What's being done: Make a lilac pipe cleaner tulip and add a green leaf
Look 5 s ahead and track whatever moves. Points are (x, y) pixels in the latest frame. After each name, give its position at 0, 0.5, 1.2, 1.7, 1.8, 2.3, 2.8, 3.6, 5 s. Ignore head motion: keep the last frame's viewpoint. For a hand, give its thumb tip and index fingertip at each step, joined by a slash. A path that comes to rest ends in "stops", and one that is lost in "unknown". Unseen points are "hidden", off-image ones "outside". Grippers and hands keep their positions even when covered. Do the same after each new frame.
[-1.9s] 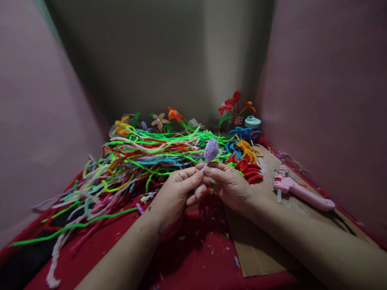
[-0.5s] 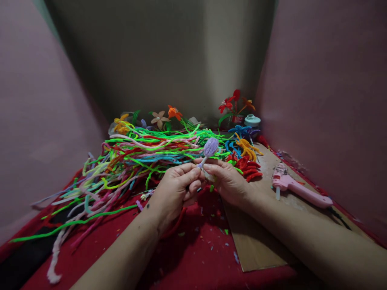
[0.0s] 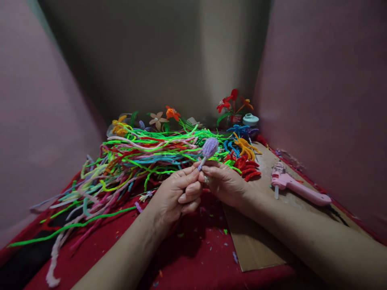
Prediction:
lilac pipe cleaner tulip: (209, 151) (208, 151) (210, 152) (210, 149) (210, 148) (207, 149) (209, 155) (210, 164) (209, 168)
left hand: (200, 170)/(203, 179) (205, 178)/(202, 178) (202, 174)/(204, 181) (203, 171)/(204, 182) (202, 172)/(204, 182) (199, 170)/(202, 181) (198, 176)/(202, 184) (200, 168)/(195, 156) (210, 179)/(214, 178)
right hand: (203, 170)/(196, 165) (202, 169)/(199, 165) (202, 168)/(195, 166) (201, 168)/(195, 164) (201, 168)/(194, 164) (202, 170)/(193, 164) (199, 174)/(197, 180) (201, 171)/(196, 170) (198, 178)/(194, 179)

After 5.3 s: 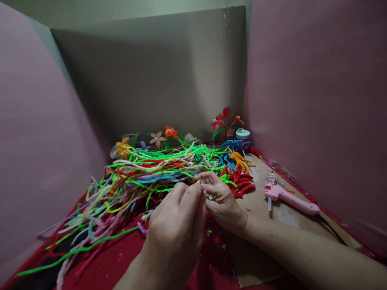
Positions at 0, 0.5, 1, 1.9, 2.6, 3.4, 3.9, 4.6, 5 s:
lilac pipe cleaner tulip: (203, 189) (201, 187) (217, 164) (217, 161) (201, 180) (197, 187) (200, 183) (210, 170) (204, 167)
small roll of clear tape: hidden hidden hidden (208, 185) (201, 210) (200, 218) (202, 214) (205, 195) (201, 195)
left hand: (203, 199)/(207, 200) (197, 197)/(194, 177) (171, 165)/(169, 168) (180, 157)/(176, 155) (200, 164)/(200, 161) (189, 154)/(185, 165) (176, 163)/(173, 174) (195, 198)/(197, 199) (192, 190)/(195, 198)
right hand: (196, 196)/(191, 199) (196, 194)/(190, 195) (205, 175)/(202, 174) (207, 174)/(201, 171) (194, 204)/(188, 201) (193, 214)/(187, 215) (194, 208)/(187, 211) (200, 185)/(196, 182) (196, 187)/(191, 184)

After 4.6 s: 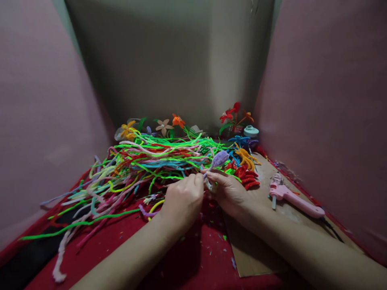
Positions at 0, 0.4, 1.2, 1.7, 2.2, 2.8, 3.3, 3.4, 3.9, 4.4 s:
left hand: (200, 188)/(201, 189) (200, 178)/(201, 187) (206, 182)/(209, 183) (201, 178)/(202, 187) (203, 181)/(204, 187) (196, 171)/(198, 170) (196, 176)/(196, 171) (195, 177)/(196, 171) (191, 166)/(193, 174) (192, 170)/(189, 175)

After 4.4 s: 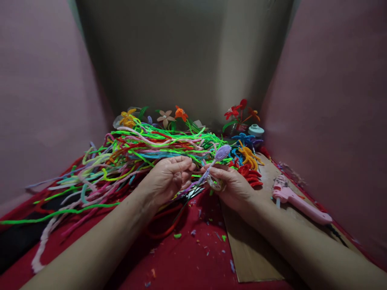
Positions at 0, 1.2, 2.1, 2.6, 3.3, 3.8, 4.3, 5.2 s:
left hand: (195, 162)/(191, 167) (209, 178)/(210, 176) (205, 175)/(206, 183) (201, 169)/(203, 168) (202, 167)/(197, 174) (194, 162)/(194, 169) (208, 176)/(209, 173) (206, 174)/(205, 181)

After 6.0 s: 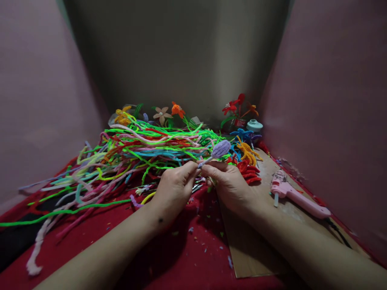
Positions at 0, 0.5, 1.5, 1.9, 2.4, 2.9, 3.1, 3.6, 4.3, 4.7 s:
left hand: (199, 172)/(201, 179) (205, 171)/(203, 179) (203, 179)/(200, 174) (194, 178)/(195, 178) (198, 172)/(199, 180) (203, 168)/(202, 179) (206, 171)/(203, 182) (199, 171)/(200, 180) (203, 169)/(204, 177) (200, 170)/(202, 178)

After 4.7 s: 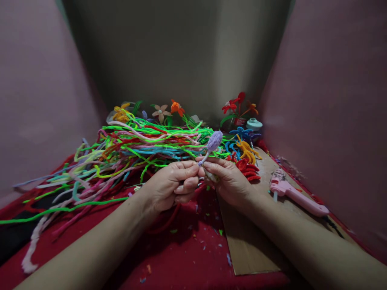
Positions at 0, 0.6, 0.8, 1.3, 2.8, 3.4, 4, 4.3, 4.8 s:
lilac pipe cleaner tulip: (213, 144) (212, 145) (213, 145) (212, 146) (219, 145) (221, 143) (218, 147) (220, 148) (222, 146)
left hand: (200, 167)/(202, 175) (204, 166)/(207, 178) (203, 160)/(205, 177) (204, 173)/(203, 177) (192, 161)/(193, 162) (193, 157)/(193, 162) (186, 149)/(188, 160) (189, 150)/(191, 160) (201, 160)/(200, 165)

